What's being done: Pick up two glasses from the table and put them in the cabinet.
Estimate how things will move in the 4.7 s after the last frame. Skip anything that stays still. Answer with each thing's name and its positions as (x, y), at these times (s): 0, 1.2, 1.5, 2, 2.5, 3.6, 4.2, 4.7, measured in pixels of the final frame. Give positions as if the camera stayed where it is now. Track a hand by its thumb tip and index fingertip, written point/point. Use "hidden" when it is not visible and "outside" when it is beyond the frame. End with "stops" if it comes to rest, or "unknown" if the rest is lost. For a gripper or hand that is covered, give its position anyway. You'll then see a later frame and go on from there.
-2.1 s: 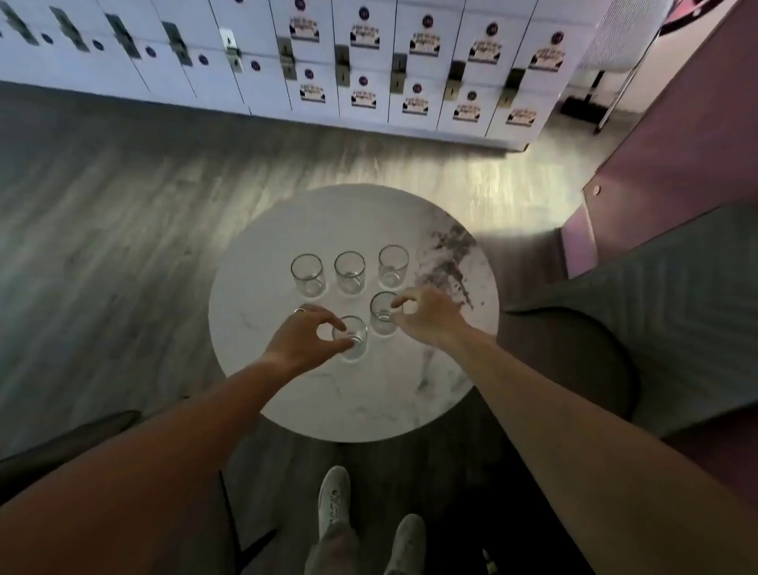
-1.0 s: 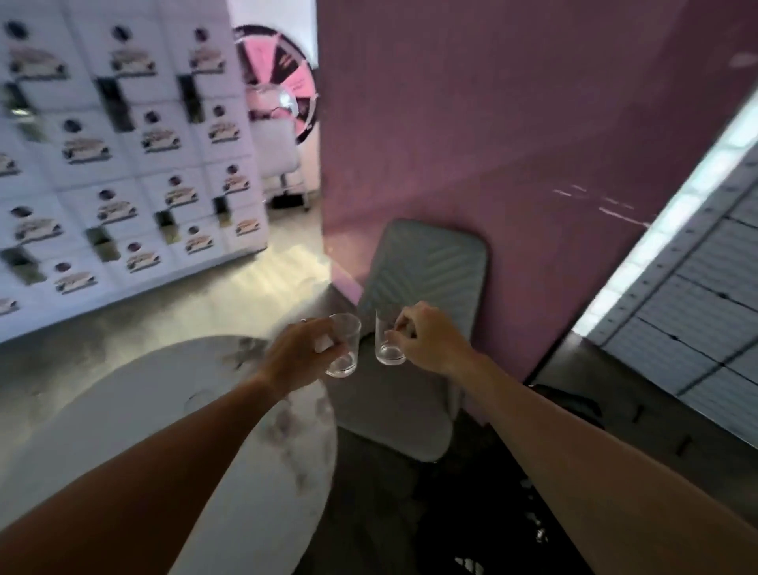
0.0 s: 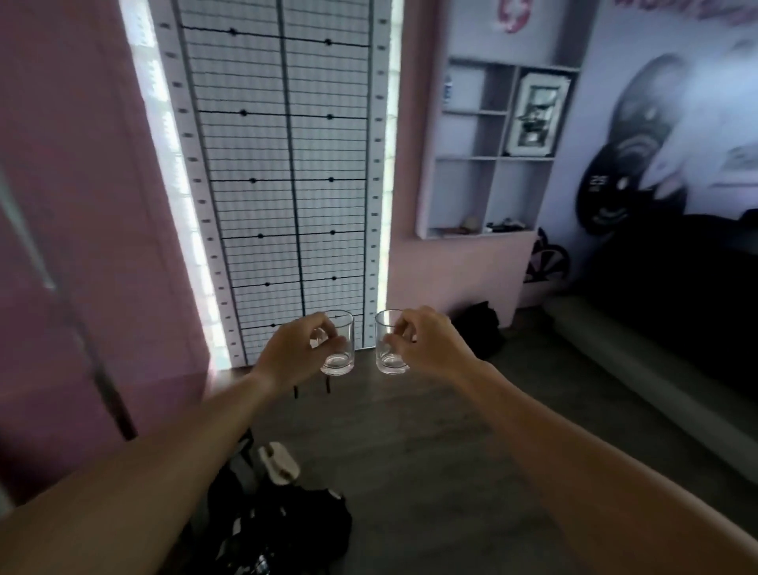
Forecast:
clear drinking glass: (336, 343) (488, 199) (501, 180) (489, 172) (469, 145) (449, 146) (445, 144) (438, 143)
clear drinking glass: (392, 341) (518, 203) (529, 185) (511, 177) (489, 149) (461, 146) (452, 145) (447, 144)
left hand: (354, 338)/(339, 340) (495, 193)/(489, 195) (507, 176)/(501, 177) (495, 166)/(490, 167) (473, 141)/(469, 143) (454, 141)/(450, 142) (450, 140)/(447, 138) (443, 147)/(442, 146)
right hand: (389, 334)/(400, 336) (515, 196)/(520, 197) (526, 179)/(530, 182) (506, 171)/(511, 172) (486, 146)/(490, 147) (460, 141)/(462, 142) (455, 143)/(454, 137) (450, 145)/(450, 137)

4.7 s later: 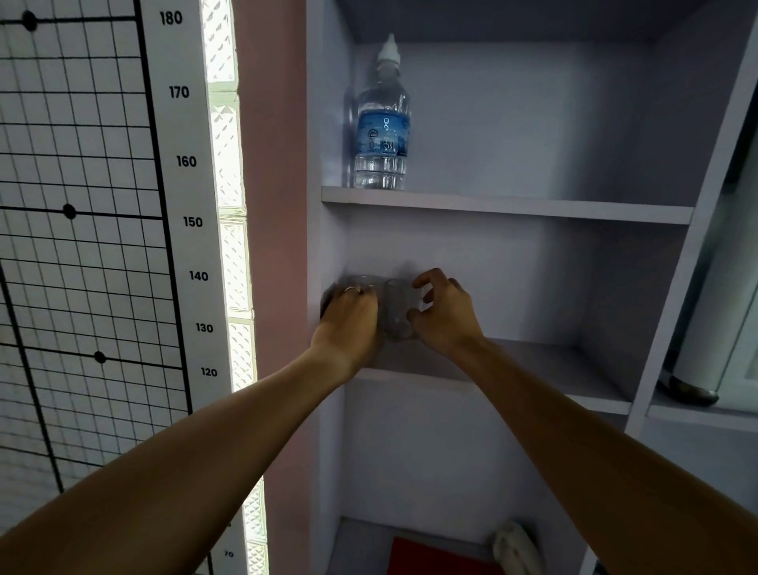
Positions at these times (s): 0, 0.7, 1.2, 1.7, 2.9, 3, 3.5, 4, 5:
left hand: (371, 323)/(373, 315) (368, 338)/(360, 341) (12, 463)/(27, 442) unknown
right hand: (410, 313)/(416, 284) (418, 331)/(422, 301) (130, 422)/(119, 414) unknown

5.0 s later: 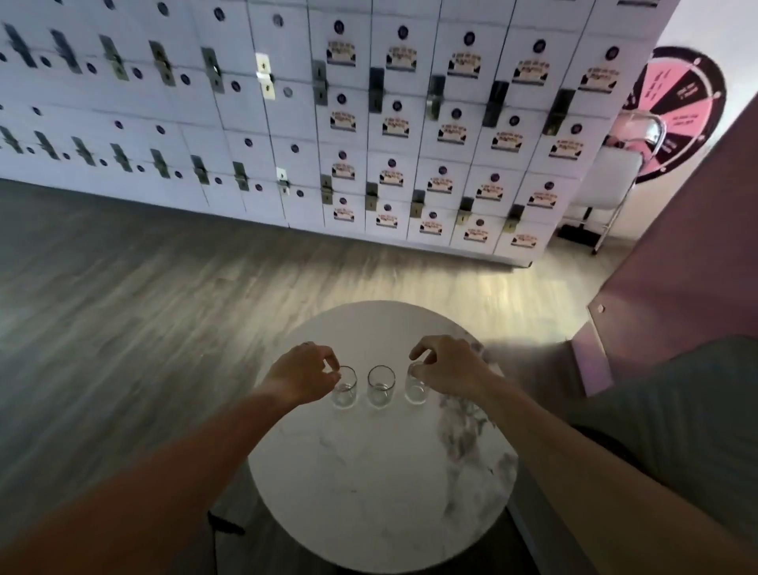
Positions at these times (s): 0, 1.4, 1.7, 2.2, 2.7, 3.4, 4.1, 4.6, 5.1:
clear drinking glass: (343, 387) (368, 297) (467, 284) outside hidden hidden hidden hidden hidden
clear drinking glass: (380, 385) (419, 319) (527, 319) hidden hidden hidden hidden hidden hidden
left hand: (340, 373)/(338, 370) (375, 303)/(368, 302) (486, 298)/(473, 293) outside unknown
right hand: (412, 368)/(409, 360) (413, 318)/(422, 324) (531, 324)/(543, 332) unknown

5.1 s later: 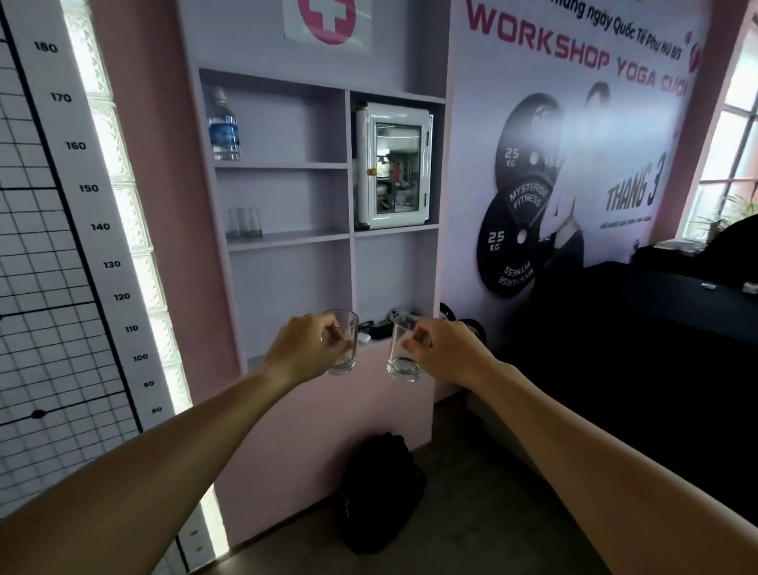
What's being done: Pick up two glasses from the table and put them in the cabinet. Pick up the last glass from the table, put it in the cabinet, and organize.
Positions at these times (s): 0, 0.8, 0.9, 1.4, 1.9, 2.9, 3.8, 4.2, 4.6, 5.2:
clear drinking glass: (340, 341) (317, 271) (309, 262) (272, 225) (249, 217) (247, 221) (245, 220) (245, 219) (244, 220) hidden
clear drinking glass: (405, 347) (366, 268) (353, 260) (303, 225) (281, 219) (271, 221) (261, 221) (262, 219) (263, 218) hidden
left hand: (351, 339)/(341, 343) (322, 272)/(314, 274) (314, 264)/(305, 266) (276, 222)/(268, 227) (254, 220)/(251, 222) (251, 221)/(239, 207) (249, 224)/(239, 213) (251, 228)/(244, 224) (226, 259)/(214, 258) (58, 405)/(40, 418)
right hand: (404, 338)/(412, 341) (362, 265)/(369, 268) (350, 258)/(358, 260) (300, 221)/(304, 224) (278, 214)/(281, 217) (269, 217)/(270, 208) (262, 224)/(261, 207) (266, 227)/(266, 211) (253, 249)/(253, 249) (126, 350)/(115, 350)

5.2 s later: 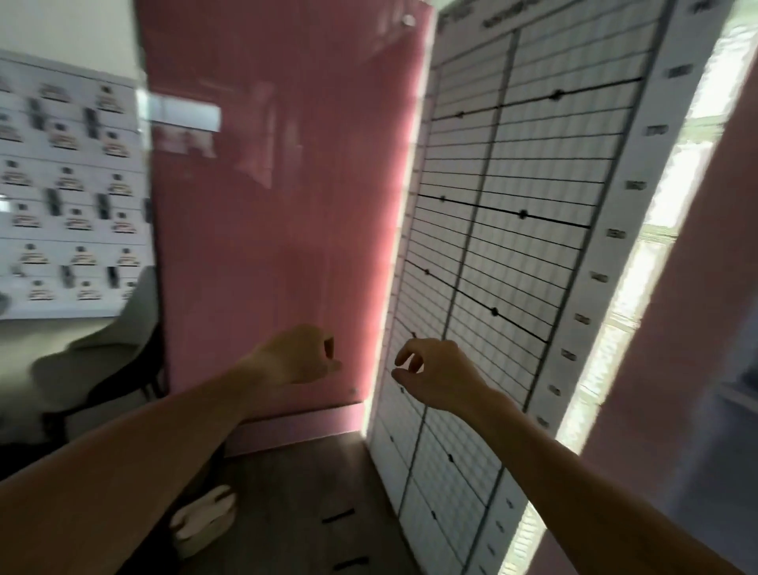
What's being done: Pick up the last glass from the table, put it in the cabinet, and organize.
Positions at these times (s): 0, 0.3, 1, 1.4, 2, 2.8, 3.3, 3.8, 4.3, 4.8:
left hand: (322, 361)/(317, 360) (96, 369)/(80, 363) outside outside outside outside outside outside outside outside
right hand: (381, 368)/(384, 362) (151, 374)/(155, 367) outside outside outside outside outside outside outside outside

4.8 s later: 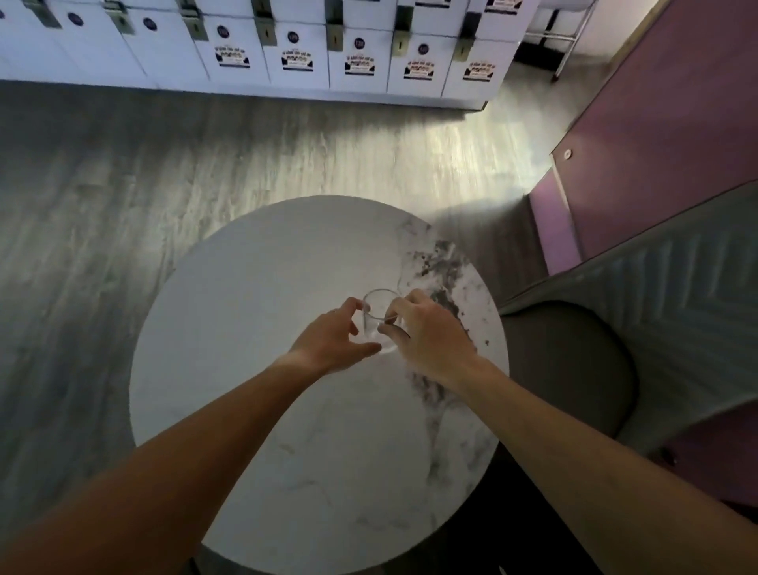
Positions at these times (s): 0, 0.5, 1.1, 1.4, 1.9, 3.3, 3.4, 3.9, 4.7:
clear drinking glass: (380, 319) (756, 341) hidden hidden hidden hidden hidden hidden hidden
left hand: (385, 347)/(370, 310) outside unknown
right hand: (382, 325)/(390, 313) outside unknown

